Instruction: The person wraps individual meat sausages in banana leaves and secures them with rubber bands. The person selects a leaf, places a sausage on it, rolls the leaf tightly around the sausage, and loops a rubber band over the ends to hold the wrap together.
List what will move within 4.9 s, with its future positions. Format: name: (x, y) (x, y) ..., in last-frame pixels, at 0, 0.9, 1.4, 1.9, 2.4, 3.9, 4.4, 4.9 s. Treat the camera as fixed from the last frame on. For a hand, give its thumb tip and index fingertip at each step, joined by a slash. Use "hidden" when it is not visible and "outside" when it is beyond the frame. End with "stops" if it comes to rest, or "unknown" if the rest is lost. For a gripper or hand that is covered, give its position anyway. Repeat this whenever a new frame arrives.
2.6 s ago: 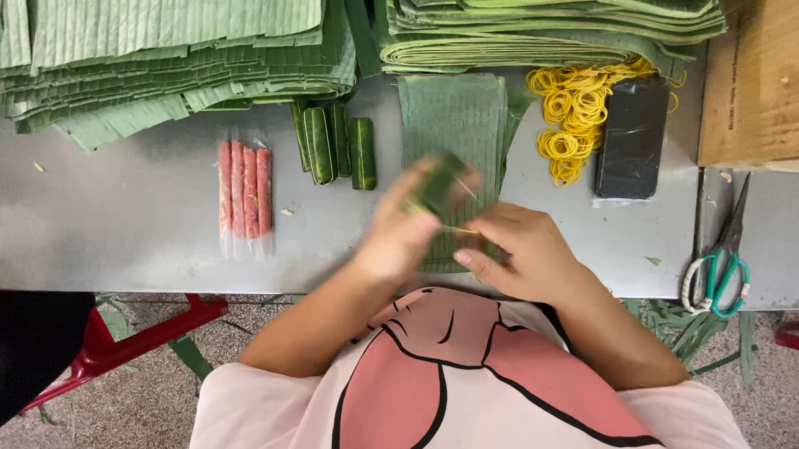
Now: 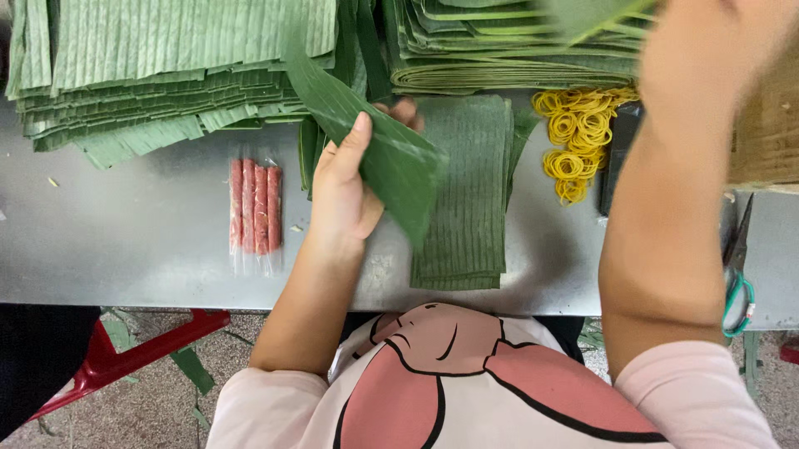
dark banana leaf piece: (372, 143) (412, 167) (400, 213) hidden hidden hidden hidden hidden
wide banana leaf piece: (597, 15) (354, 58) (323, 90) (465, 256) (460, 263) (458, 188) (465, 183) (465, 185)
pink wrapped sausage: (236, 206) (236, 206) (236, 206) (236, 206) (236, 206) (304, 202) (463, 213) (466, 211)
left hand: (365, 126)/(382, 109) (349, 128)/(360, 127) (396, 172)/(388, 154) (458, 222)/(472, 212) (425, 196)/(467, 213) (322, 218)/(314, 183) (426, 208)/(417, 221) (450, 244)/(454, 215)
right hand: outside (655, 57)/(648, 53) (685, 34)/(643, 23) (488, 261)/(480, 225) (476, 284)/(458, 256) (451, 245)/(444, 206) (492, 216)/(492, 225) (479, 247)/(479, 213)

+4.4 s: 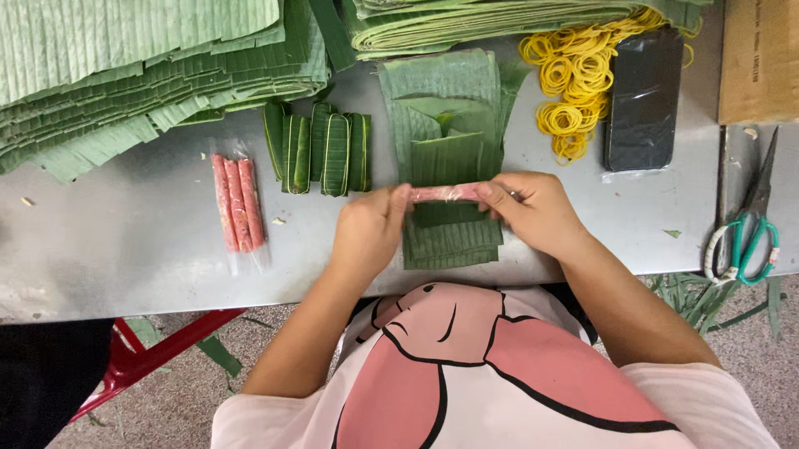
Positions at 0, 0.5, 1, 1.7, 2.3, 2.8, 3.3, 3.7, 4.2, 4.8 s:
wide banana leaf piece: (449, 160) (447, 162) (445, 151) (438, 125) (438, 182) (441, 197) hidden hidden hidden hidden
pink wrapped sausage: (447, 193) (446, 193) hidden hidden (410, 187) hidden hidden hidden hidden hidden
ribbed banana leaf wrapper: (447, 156) (447, 156) (447, 156) (447, 156) (441, 149) (433, 154) (435, 161) (438, 156) (428, 124) (420, 78)
left hand: (408, 191)/(402, 204) (434, 229)/(435, 198) (432, 202)/(438, 176) (426, 138)/(421, 126) (421, 259)/(429, 236) (417, 235)/(437, 214) (433, 175)/(427, 158) (439, 178)/(429, 164) (425, 143)/(413, 126) (401, 99)/(402, 78)
right hand: (480, 193)/(482, 203) (466, 229)/(461, 193) (459, 198)/(459, 174) (451, 146)/(447, 127) (460, 204)/(452, 180) (464, 236)/(452, 191) (458, 209)/(454, 179) (455, 184)/(457, 158) (452, 152)/(439, 130) (433, 106)/(429, 60)

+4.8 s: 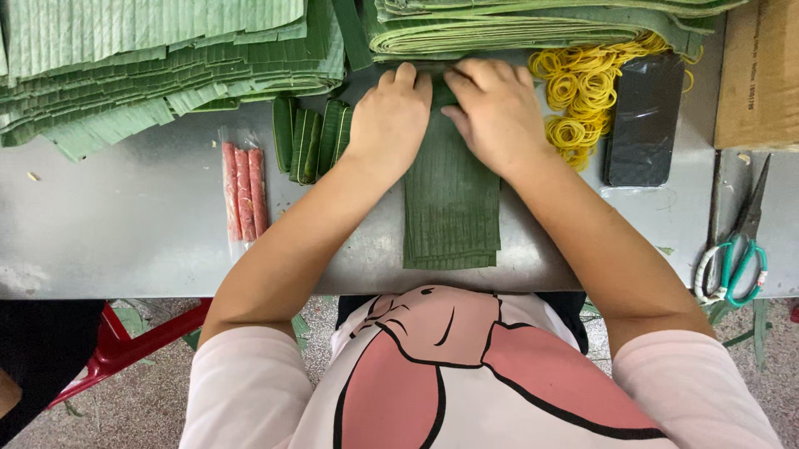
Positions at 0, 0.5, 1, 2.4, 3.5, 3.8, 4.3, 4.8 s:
ribbed banana leaf wrapper: (441, 85) (479, 194) (487, 210) (486, 259) (496, 228) (478, 223) (481, 224) (465, 192)
yellow rubber band: hidden hidden hidden hidden hidden hidden (509, 207) (478, 200)
left hand: (414, 104)/(416, 83) (475, 212)/(482, 183) (486, 219)/(493, 186) (468, 256)/(520, 250) (497, 272)/(468, 187) (480, 273)/(449, 177) (457, 285)/(482, 175) (450, 246)/(459, 146)
right hand: (446, 112)/(446, 69) (501, 193)/(491, 150) (493, 252)/(514, 190) (480, 272)/(489, 249) (550, 168)/(531, 159) (629, 87)/(633, 80) (528, 191)/(518, 196) (490, 202)/(494, 200)

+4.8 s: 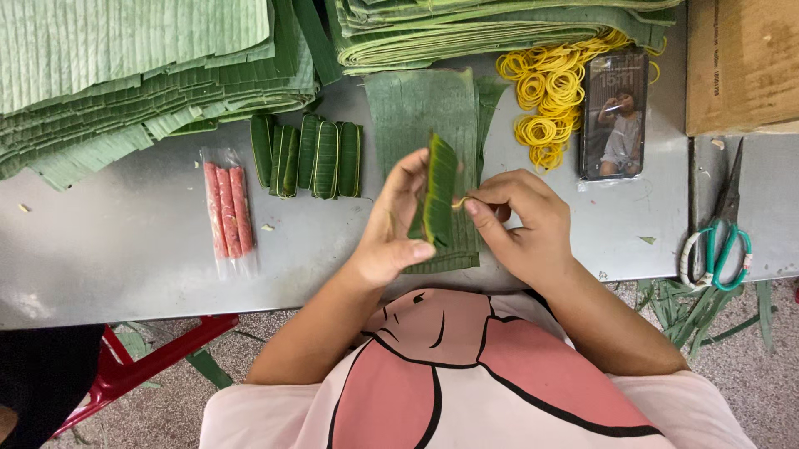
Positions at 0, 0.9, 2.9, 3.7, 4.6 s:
ribbed banana leaf wrapper: (436, 197) (442, 207) (304, 157) stops
wide banana leaf piece: hidden hidden hidden (380, 108) (324, 113)
banana leaf strip: hidden hidden hidden (544, 106) (598, 187)
left hand: (428, 250)/(436, 152) (437, 250)/(460, 181) (325, 205)/(311, 155) (352, 131)/(376, 125) (361, 138)/(385, 131)
right hand: (470, 204)/(474, 202) (446, 269)/(448, 255) (567, 11)/(561, 7) (519, 195)/(514, 227) (545, 244)/(524, 269)

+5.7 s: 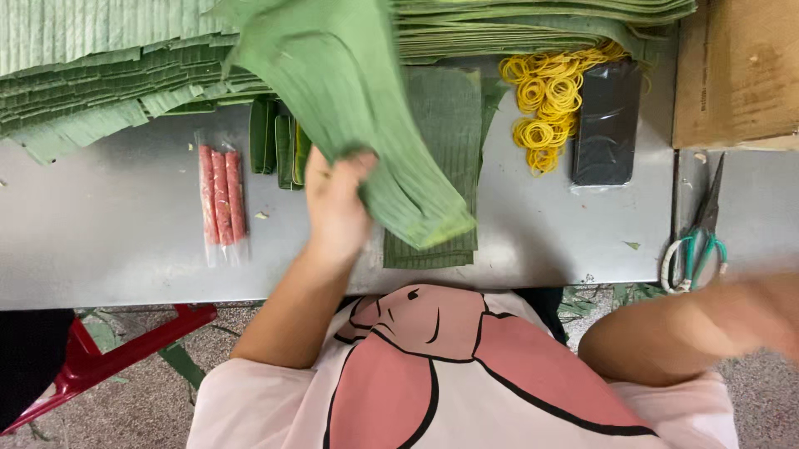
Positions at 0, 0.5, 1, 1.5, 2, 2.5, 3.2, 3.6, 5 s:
wide banana leaf piece: (356, 118) (455, 248) (459, 245) (438, 183) (435, 191) (438, 187) (437, 189) (443, 172) (441, 194)
pink wrapped sausage: (207, 195) (207, 195) (207, 195) (217, 187) (266, 191) (435, 213) (438, 207) hidden hidden
ribbed banana leaf wrapper: (443, 150) (443, 150) (443, 150) (443, 150) (443, 150) (443, 150) (443, 150) (443, 150) (459, 153)
left hand: (362, 156)/(361, 130) (435, 195)/(465, 199) (462, 257)/(451, 247) (219, 199)/(197, 184) (279, 222)/(268, 187) (389, 198)/(413, 205) (420, 238)/(416, 211) (430, 209)/(429, 190) (422, 230)/(436, 215)
right hand: (684, 295)/(598, 229) (481, 270)/(463, 244) (456, 237)/(481, 220) (444, 220)/(424, 201) (431, 235)/(424, 197) (471, 217)/(466, 231) (452, 235)/(455, 209) (455, 213)/(455, 192) (463, 225)/(456, 196)

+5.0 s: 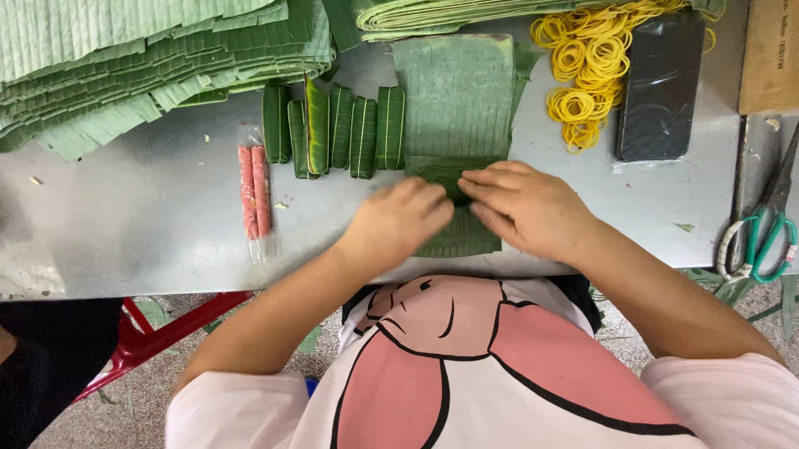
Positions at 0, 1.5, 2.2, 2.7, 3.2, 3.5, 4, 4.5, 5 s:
ribbed banana leaf wrapper: (454, 137) (446, 118) (450, 102) (472, 194) (500, 209) (483, 204) (480, 243) (514, 244) (504, 222)
left hand: (430, 219)/(444, 203) (433, 157)/(431, 124) (457, 129)/(446, 73) (478, 218)/(486, 183) (483, 274)/(482, 154) (487, 246)/(489, 162) (476, 247)/(530, 222) (493, 279)/(520, 206) (501, 259)/(496, 175)
right hand: (474, 212)/(466, 181) (463, 153)/(454, 117) (474, 133)/(476, 76) (492, 246)/(499, 178) (502, 270)/(508, 182) (486, 252)/(479, 201) (479, 257)/(484, 233) (536, 211)/(512, 202) (537, 162)/(524, 152)

